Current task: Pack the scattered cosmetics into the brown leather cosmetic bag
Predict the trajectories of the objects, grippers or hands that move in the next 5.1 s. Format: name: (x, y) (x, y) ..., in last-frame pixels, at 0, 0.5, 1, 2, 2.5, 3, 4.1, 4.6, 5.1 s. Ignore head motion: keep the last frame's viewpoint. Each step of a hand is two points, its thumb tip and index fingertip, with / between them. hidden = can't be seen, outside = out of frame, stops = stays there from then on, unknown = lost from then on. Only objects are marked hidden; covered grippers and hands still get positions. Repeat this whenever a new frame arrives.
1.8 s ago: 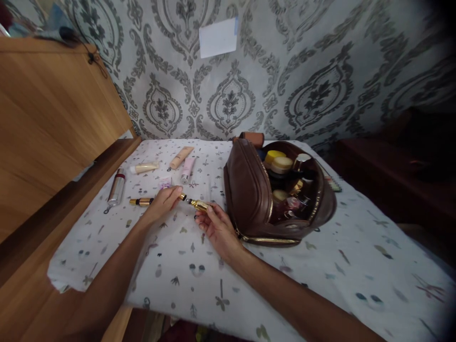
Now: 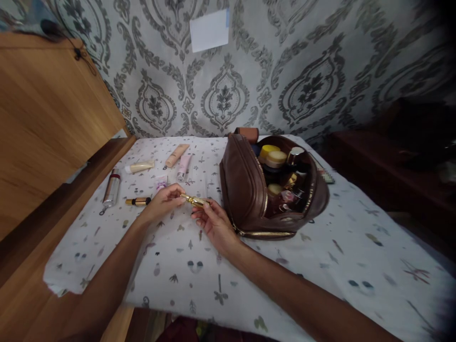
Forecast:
shiny gold bottle: (195, 201) (194, 200) (194, 201) (189, 215) (193, 226) (192, 217) (225, 177) (224, 179) (229, 178)
left hand: (187, 198)/(184, 199) (188, 199)/(186, 203) (188, 199)/(190, 193) (187, 206)/(189, 203) (188, 212)/(194, 208) (188, 206)/(190, 204) (215, 190)/(212, 178) (211, 189)/(211, 187) (223, 205)/(223, 206)
right hand: (204, 202)/(201, 203) (205, 202)/(202, 203) (203, 203)/(201, 202) (191, 216)/(190, 216) (187, 229)/(190, 222) (201, 223)/(191, 197) (235, 163)/(246, 166) (237, 160)/(233, 162) (230, 169)/(232, 168)

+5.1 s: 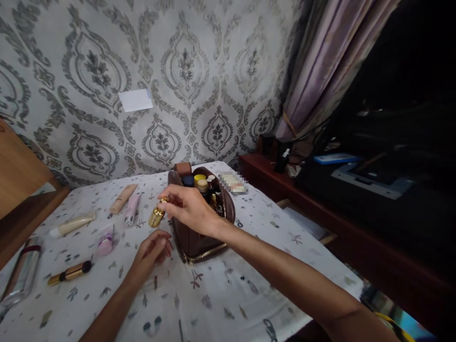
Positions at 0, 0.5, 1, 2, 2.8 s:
shiny gold bottle: (158, 214) (166, 194) (183, 167) hidden hidden
right hand: (157, 206)/(160, 204) (165, 184)/(171, 186) (184, 155)/(185, 156) (188, 179)/(184, 178) (189, 183)/(182, 181)

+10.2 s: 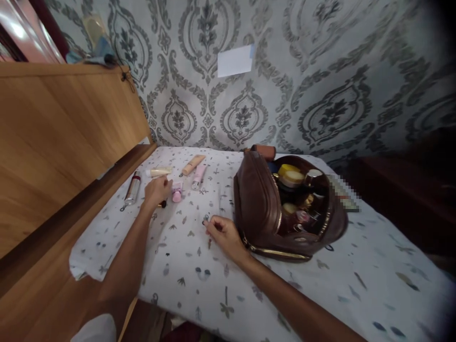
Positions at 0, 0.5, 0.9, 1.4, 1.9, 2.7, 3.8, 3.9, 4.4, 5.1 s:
dark bottle with gold label and cap: (162, 204) (159, 204) (157, 202) (206, 219) (212, 219) (213, 215) (208, 211) stops
left hand: (171, 180)/(168, 186) (160, 204)/(155, 202) (162, 207)/(157, 203) (204, 222)/(202, 218) (206, 209)/(203, 212) (207, 204)/(205, 207) (208, 200)/(206, 203) (208, 200)/(205, 203) (208, 200)/(206, 204) (206, 205)/(209, 203)
right hand: (203, 221)/(211, 235) (203, 221)/(211, 235) (202, 223)/(208, 231) (201, 230)/(201, 228) (203, 232)/(209, 228) (203, 230)/(211, 225) (203, 225)/(206, 221) stops

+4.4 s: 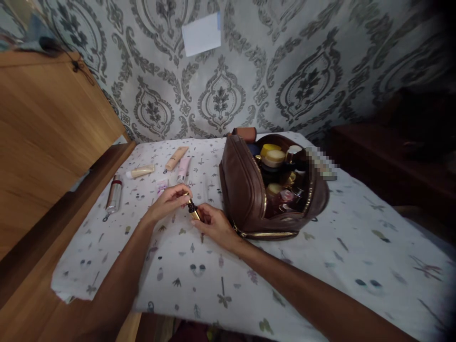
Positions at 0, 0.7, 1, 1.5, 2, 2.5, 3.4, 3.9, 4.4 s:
dark bottle with gold label and cap: (193, 209) (193, 207) (193, 209) (193, 210) (193, 210) (193, 212) (199, 209) (200, 215) (290, 186)
left hand: (192, 196)/(191, 199) (190, 200)/(194, 197) (193, 198)/(192, 198) (192, 200)/(191, 200) (193, 201)/(192, 201) (192, 203)/(192, 202) (200, 226)/(198, 221) (202, 230)/(201, 224) (204, 224)/(210, 218)
right hand: (190, 221)/(194, 217) (191, 219)/(194, 216) (191, 220)/(195, 217) (192, 220)/(195, 218) (192, 220)/(195, 218) (191, 222)/(195, 219) (194, 214)/(191, 204) (201, 220)/(200, 219) (280, 154)/(285, 168)

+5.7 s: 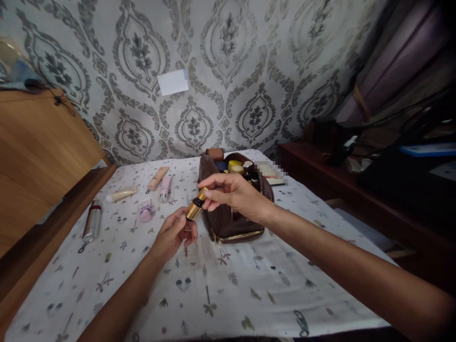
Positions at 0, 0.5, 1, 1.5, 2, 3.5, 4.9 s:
dark bottle with gold label and cap: (196, 205) (222, 165) (233, 167) (229, 174) hidden hidden hidden
left hand: (186, 213)/(194, 216) (190, 215)/(197, 216) (199, 221)/(204, 225) (202, 226)/(208, 233) (203, 228)/(208, 236) (203, 230)/(207, 239) (204, 233)/(207, 241)
right hand: (201, 194)/(199, 189) (225, 148)/(230, 152) (234, 153)/(235, 155) (230, 165)/(229, 166) (228, 175)/(227, 176) (236, 180)/(235, 183) (238, 190)/(235, 191)

